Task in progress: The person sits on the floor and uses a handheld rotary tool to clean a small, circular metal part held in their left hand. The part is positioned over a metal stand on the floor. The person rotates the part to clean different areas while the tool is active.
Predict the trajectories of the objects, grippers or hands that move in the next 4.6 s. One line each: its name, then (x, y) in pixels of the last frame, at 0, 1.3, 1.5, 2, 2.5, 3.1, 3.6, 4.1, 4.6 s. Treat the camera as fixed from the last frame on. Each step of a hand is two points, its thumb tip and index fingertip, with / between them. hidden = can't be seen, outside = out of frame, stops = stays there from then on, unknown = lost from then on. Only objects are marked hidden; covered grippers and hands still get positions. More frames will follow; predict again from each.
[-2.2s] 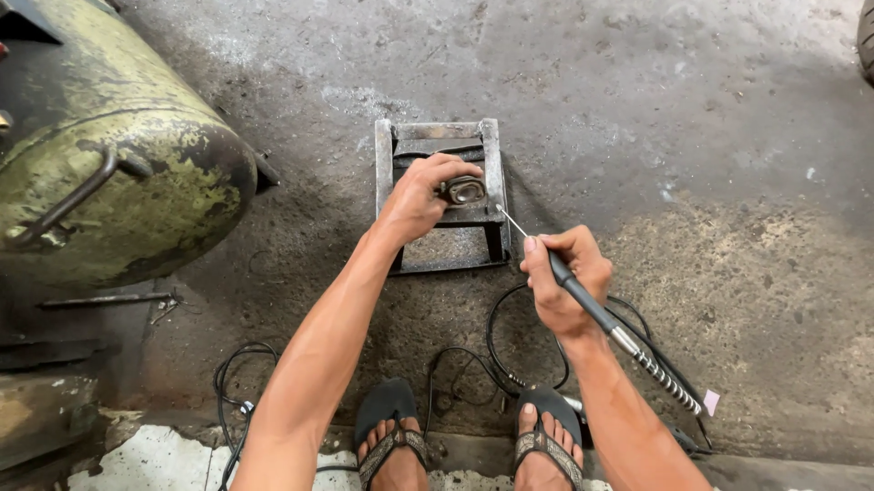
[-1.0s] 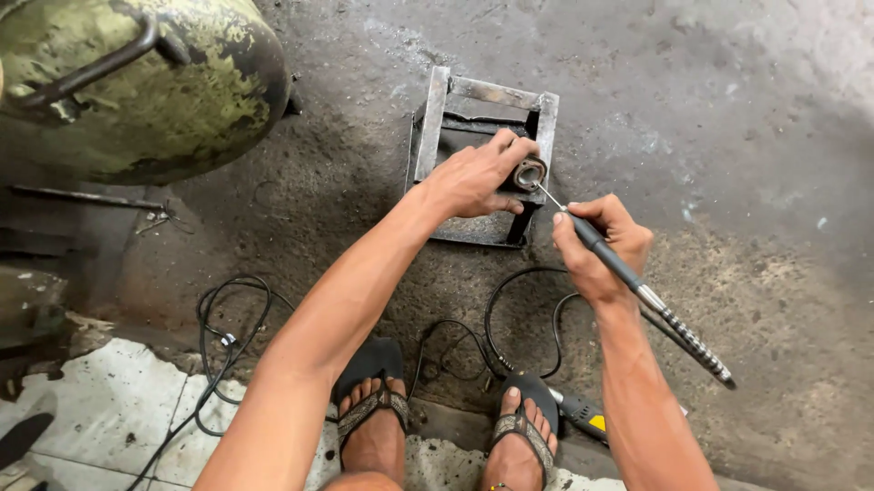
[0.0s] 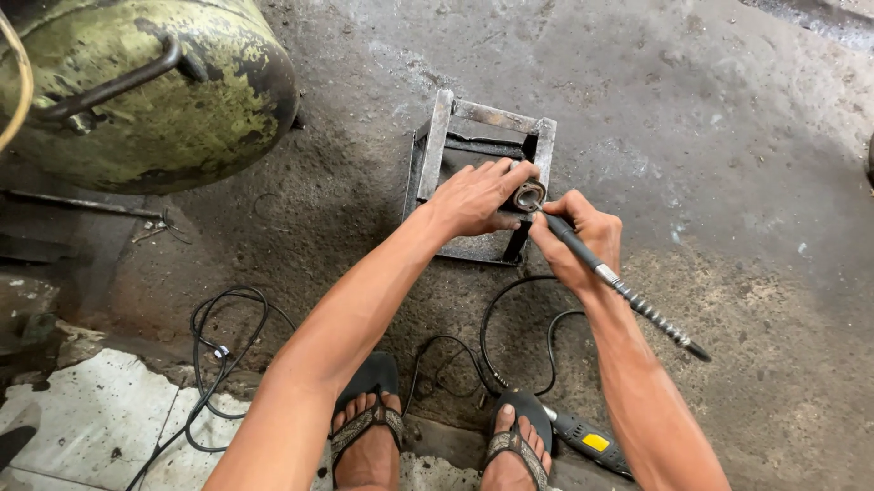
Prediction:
flexible-shaft rotary tool: (580, 250) (577, 251) (578, 250) (574, 251) (570, 251) (569, 251) (571, 254) (575, 258) (570, 266)

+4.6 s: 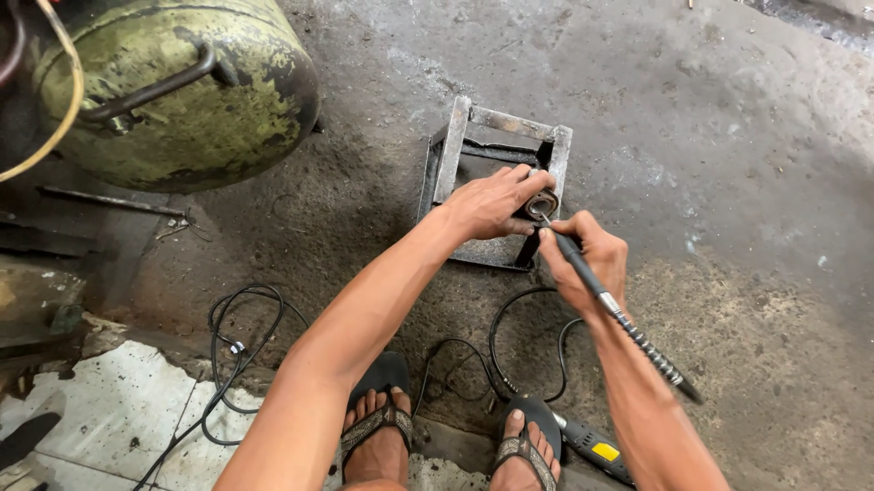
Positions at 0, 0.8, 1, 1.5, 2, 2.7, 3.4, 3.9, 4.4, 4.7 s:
flexible-shaft rotary tool: (584, 271) (573, 276) (569, 278) (567, 264) (574, 261) (595, 245) (585, 250) (591, 255) (579, 262) (576, 270)

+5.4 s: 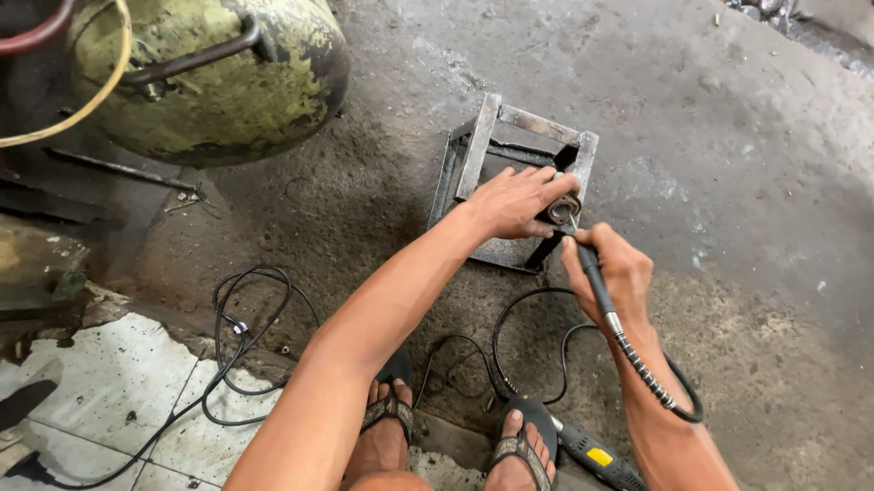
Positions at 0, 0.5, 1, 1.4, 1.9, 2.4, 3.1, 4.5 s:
flexible-shaft rotary tool: (597, 284) (595, 287) (588, 297) (580, 304) (577, 302) (580, 295) (570, 298) (575, 300)
right hand: (568, 243)/(575, 243) (567, 248)/(573, 247) (563, 252)/(570, 251) stops

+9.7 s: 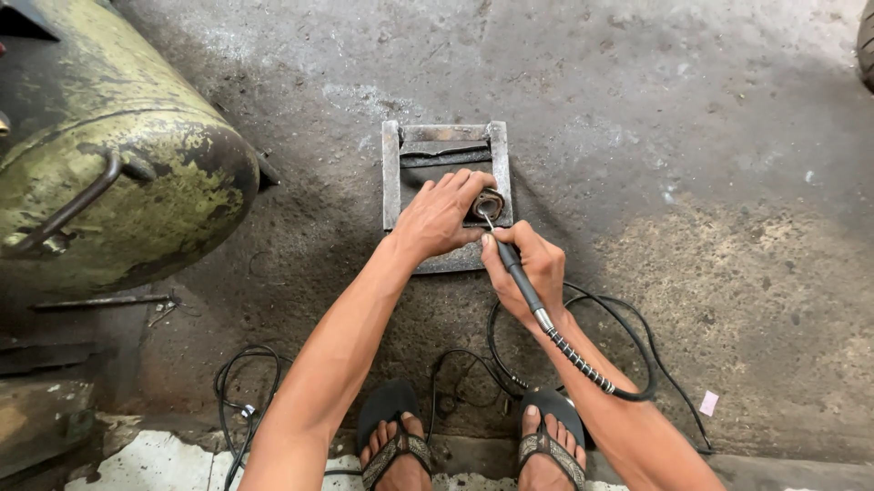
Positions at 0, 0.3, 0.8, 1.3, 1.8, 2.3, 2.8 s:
flexible-shaft rotary tool: (523, 282) (520, 276) (525, 262) (530, 258) (538, 256) (547, 247) (542, 256)
right hand: (489, 239)/(495, 240) (491, 235)/(496, 238) (491, 230)/(498, 226) (494, 227)/(498, 223) (497, 227)/(502, 221) stops

